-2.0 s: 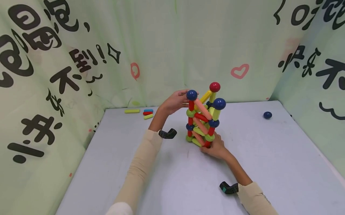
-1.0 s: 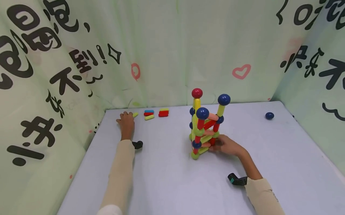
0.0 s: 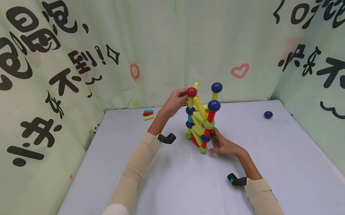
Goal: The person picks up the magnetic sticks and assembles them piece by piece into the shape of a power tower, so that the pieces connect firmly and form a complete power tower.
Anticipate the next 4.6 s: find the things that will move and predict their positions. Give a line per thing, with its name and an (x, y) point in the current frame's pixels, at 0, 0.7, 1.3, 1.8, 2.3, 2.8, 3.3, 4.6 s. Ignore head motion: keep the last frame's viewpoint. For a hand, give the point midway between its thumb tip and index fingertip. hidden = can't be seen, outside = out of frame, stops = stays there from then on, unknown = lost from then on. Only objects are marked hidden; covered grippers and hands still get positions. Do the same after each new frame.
long lime green stick: (196, 89) (205, 96) (205, 97) (205, 97) (205, 97) (205, 97) (205, 97) (210, 99)
short red stick: (163, 115) (163, 115) (163, 115) (164, 115) (166, 116) (182, 78) (194, 80) (210, 92)
left hand: (197, 94) (205, 98) (171, 110) (168, 117) (171, 117) (186, 80) (198, 80) (172, 109)
right hand: (211, 136) (205, 136) (205, 135) (205, 136) (205, 136) (204, 137) (219, 123) (217, 110)

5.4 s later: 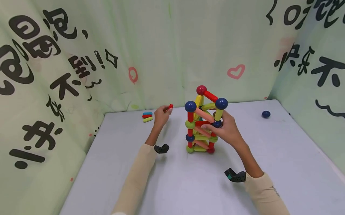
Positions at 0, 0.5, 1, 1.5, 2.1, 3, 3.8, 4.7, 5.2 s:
magnetic stick and ball tower: (203, 124) (201, 124) (202, 124) (202, 124) (202, 123) (196, 121) stops
long lime green stick: (209, 106) (207, 106) (207, 106) (207, 106) (208, 106) (200, 103) hidden hidden hidden
short red stick: (211, 97) (210, 96) (210, 96) (210, 96) (210, 96) (202, 93) stops
short red stick: (169, 107) (184, 92) (194, 96) (196, 96) (196, 96) hidden (188, 94) stops
short lime green stick: (148, 119) (148, 119) (148, 119) (148, 119) (149, 120) (186, 93) (196, 102) stops
short lime green stick: (162, 112) (162, 112) (162, 112) (162, 112) (162, 112) (162, 112) (162, 112) (164, 111) (169, 98)
left hand: (176, 108) (186, 91) (195, 95) (187, 98) (154, 120) (190, 95) (198, 101) (169, 114) (175, 99)
right hand: (211, 119) (208, 120) (208, 120) (209, 120) (209, 144) (205, 139) (214, 102) (204, 139) (202, 142)

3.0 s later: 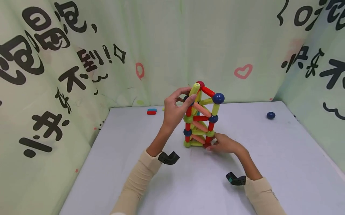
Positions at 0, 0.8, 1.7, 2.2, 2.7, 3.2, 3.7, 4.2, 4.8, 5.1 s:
short lime green stick: (194, 90) (203, 100) (203, 101) (203, 101) (203, 101) (199, 101) stops
short lime green stick: (163, 110) (163, 110) (169, 109) (174, 96) (201, 72) (196, 74) stops
short red stick: (151, 113) (151, 113) (151, 113) (151, 113) (151, 113) (151, 113) (152, 113) (153, 113) (167, 94) (178, 82)
left hand: (198, 93) (205, 99) (173, 112) (180, 96) (203, 73) (200, 75) (177, 89) (158, 113) (172, 98) (183, 85)
right hand: (209, 138) (221, 100) (208, 138) (206, 141) (205, 138) (202, 137) stops

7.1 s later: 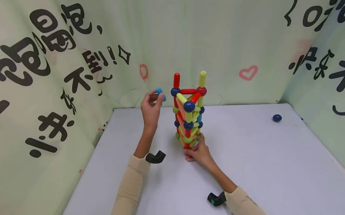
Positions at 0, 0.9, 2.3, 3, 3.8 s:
short lime green stick: (203, 79) (203, 79) (203, 79) (203, 81) (195, 82)
short light blue stick: (161, 94) (191, 95) stops
dark blue ball: (277, 118) (277, 118) (227, 68) (205, 68) (189, 73)
left hand: (167, 94) (180, 88) (182, 88) (183, 82) (186, 84)
right hand: (195, 140) (217, 137) (230, 71) (208, 77) (198, 91)

